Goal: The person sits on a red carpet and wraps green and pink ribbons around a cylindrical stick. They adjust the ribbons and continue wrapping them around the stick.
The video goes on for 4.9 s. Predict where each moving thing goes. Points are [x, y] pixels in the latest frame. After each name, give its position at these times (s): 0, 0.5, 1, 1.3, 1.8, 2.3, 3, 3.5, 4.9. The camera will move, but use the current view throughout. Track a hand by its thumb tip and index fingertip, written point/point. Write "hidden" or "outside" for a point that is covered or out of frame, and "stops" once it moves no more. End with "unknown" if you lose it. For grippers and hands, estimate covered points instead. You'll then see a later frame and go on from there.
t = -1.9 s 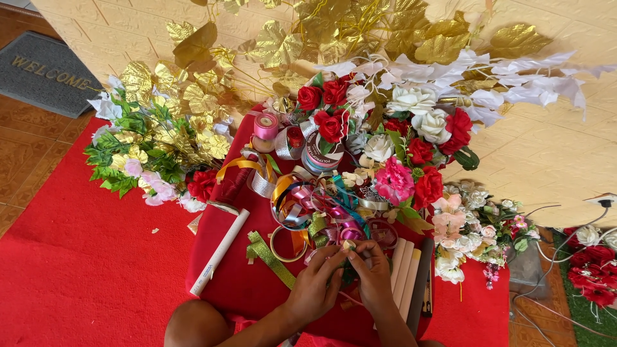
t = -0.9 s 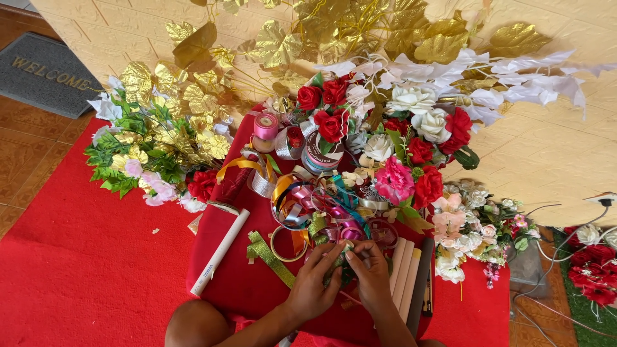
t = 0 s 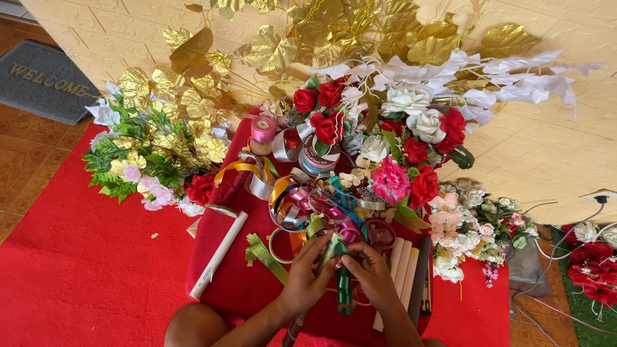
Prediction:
left hand: [336, 260]/[332, 230] [330, 258]/[328, 228] [328, 257]/[332, 231] [328, 257]/[335, 234] [327, 258]/[336, 235] [332, 261]/[328, 229] [330, 255]/[333, 241] [332, 256]/[337, 246] [333, 257]/[339, 251]
right hand: [343, 258]/[341, 256] [348, 255]/[350, 265] [346, 256]/[348, 267] [344, 257]/[347, 265] [343, 258]/[345, 266] [346, 257]/[349, 267] [351, 257]/[353, 274] [348, 259]/[347, 272] [346, 257]/[347, 269]

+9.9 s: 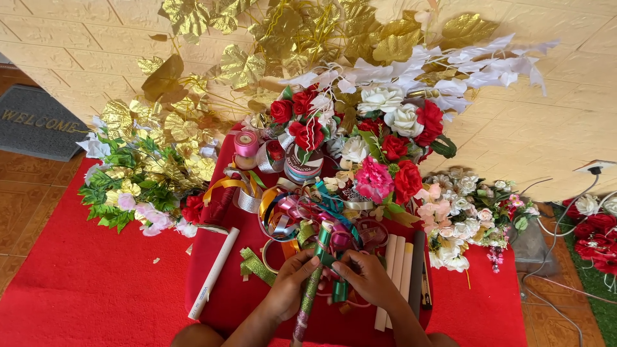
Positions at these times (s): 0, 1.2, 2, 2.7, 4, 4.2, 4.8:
left hand: [319, 259]/[326, 260] [323, 264]/[321, 255] [323, 265]/[324, 256] [323, 264]/[325, 257] [330, 272]/[327, 263] [328, 270]/[329, 262] [325, 265]/[328, 262]

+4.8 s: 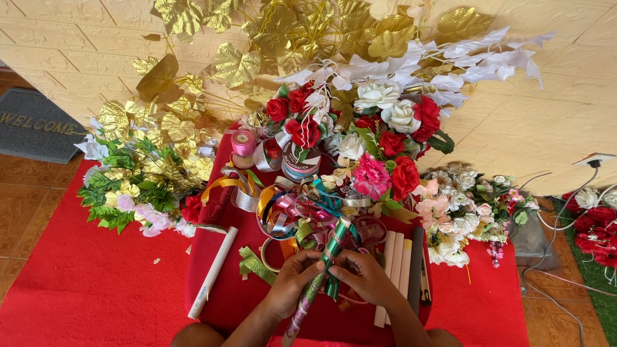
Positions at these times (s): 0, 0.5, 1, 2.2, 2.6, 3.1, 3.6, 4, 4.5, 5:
ribbon-wrapped cylindrical stick: [316, 280] [316, 281] [318, 279] [317, 277] [316, 277] [315, 275] [316, 277] [317, 277] [302, 266] [276, 251]
shiny dark green ribbon: [330, 257] [330, 257] [330, 257] [328, 255] [326, 255] [325, 253] [325, 254] [328, 254] [306, 243] [267, 221]
left hand: [323, 263]/[326, 260] [325, 266]/[328, 261] [323, 262]/[329, 258] [323, 263]/[326, 257] [322, 260]/[323, 255] [321, 261]/[322, 253] [326, 266]/[325, 257] [327, 268]/[327, 259] [305, 252]/[309, 248] [271, 234]/[275, 229]
right hand: [332, 267]/[334, 274] [331, 268]/[331, 272] [333, 265]/[334, 273] [331, 266]/[334, 272] [332, 264]/[335, 271] [332, 263]/[336, 272] [331, 265]/[333, 271] [331, 268]/[333, 272] [331, 266]/[330, 249] [296, 300]/[279, 301]

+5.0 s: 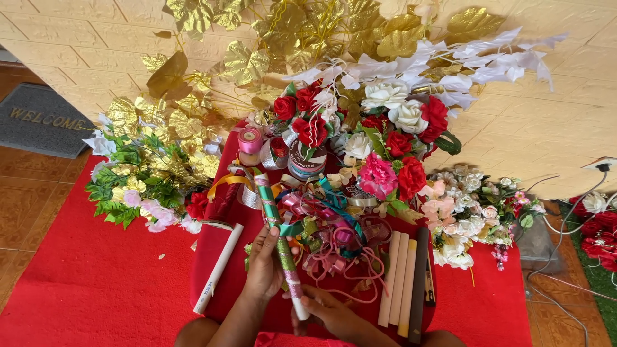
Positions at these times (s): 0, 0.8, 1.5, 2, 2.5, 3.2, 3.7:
ribbon-wrapped cylindrical stick: [281, 247] [288, 236] stops
shiny dark green ribbon: [273, 217] [264, 215] [261, 218] stops
left hand: [277, 230]/[281, 226] [281, 231]/[284, 219] [284, 233]/[287, 222] [287, 232]/[288, 218] stops
right hand: [300, 295]/[283, 296] [329, 277]/[325, 255] [341, 264]/[339, 281] [336, 266]/[332, 250] [336, 268]/[335, 248] [345, 258]/[343, 284] [342, 264]/[335, 250]

